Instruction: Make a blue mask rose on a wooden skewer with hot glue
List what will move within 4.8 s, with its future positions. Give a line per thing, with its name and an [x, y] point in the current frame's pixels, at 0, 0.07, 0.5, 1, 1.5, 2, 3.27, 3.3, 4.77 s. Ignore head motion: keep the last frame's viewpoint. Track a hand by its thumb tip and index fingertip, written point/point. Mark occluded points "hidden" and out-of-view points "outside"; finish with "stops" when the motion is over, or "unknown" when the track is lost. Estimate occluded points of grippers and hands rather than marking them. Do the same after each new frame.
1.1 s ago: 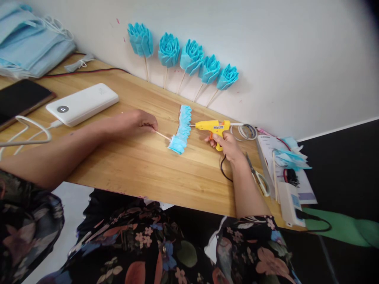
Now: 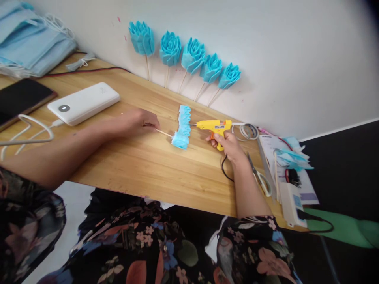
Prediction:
right hand: [213, 133]/[212, 141] [213, 134]/[212, 140] [213, 134]/[210, 139] [212, 134]/[211, 140] [212, 134]/[210, 137] [212, 134]/[210, 137] [211, 134]/[208, 137] [211, 134]/[208, 137] [219, 128]/[212, 128]

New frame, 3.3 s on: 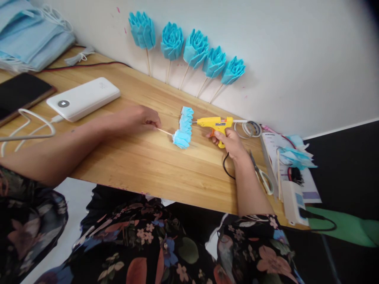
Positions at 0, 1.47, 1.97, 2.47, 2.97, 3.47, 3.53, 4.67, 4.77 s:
yellow hot glue gun: [218, 125] [224, 119] [224, 119] [224, 119] [222, 119] [220, 119] stops
right hand: [213, 131]/[210, 135] [222, 125]/[214, 125] [215, 128]/[213, 125] [218, 127]/[214, 124] [216, 128]/[212, 123] stops

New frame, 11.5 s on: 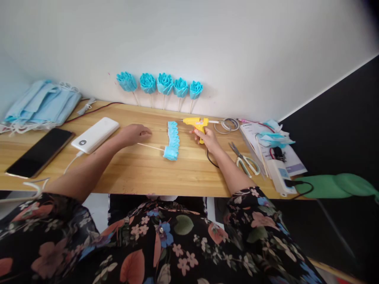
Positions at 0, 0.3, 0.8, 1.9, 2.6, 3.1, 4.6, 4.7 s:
yellow hot glue gun: [198, 124] [195, 122] [192, 125] [193, 132] [189, 138] [189, 139] [189, 137] [190, 136]
left hand: [149, 136]/[149, 136] [151, 135]/[152, 133] [151, 138]/[151, 139] [146, 143]/[143, 145] [146, 143]/[143, 145] [147, 143]/[143, 145] [151, 146]/[149, 150] [151, 147]/[149, 150]
right hand: [192, 130]/[194, 130] [190, 128]/[191, 128] [189, 131]/[188, 133] [194, 138]/[193, 144] [189, 144]/[192, 148] stops

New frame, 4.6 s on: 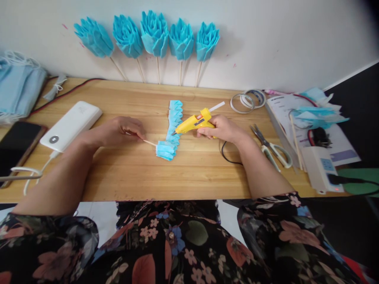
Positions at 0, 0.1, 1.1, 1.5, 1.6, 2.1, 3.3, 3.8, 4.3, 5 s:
right hand: [196, 131]/[199, 135] [197, 130]/[201, 134] [197, 130]/[200, 134] [196, 130]/[199, 133] [197, 128]/[199, 133] [195, 131]/[197, 133] [197, 130]/[200, 133] [194, 137]/[197, 137] [196, 135]/[198, 136] [195, 139]/[195, 136]

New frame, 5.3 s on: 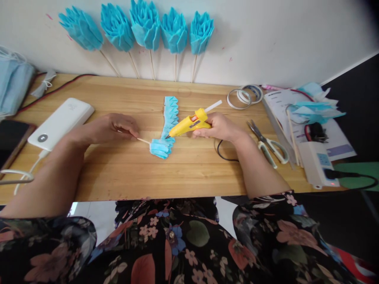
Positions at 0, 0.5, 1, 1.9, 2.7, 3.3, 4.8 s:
yellow hot glue gun: [191, 123] [189, 124] [195, 116] [191, 119] [196, 118] [192, 116] [198, 112]
right hand: [191, 135]/[191, 133] [188, 135]/[190, 134] [195, 126]/[197, 130] [190, 129]/[193, 130] [195, 130]/[199, 131] [191, 127]/[192, 126] [197, 121]/[198, 128]

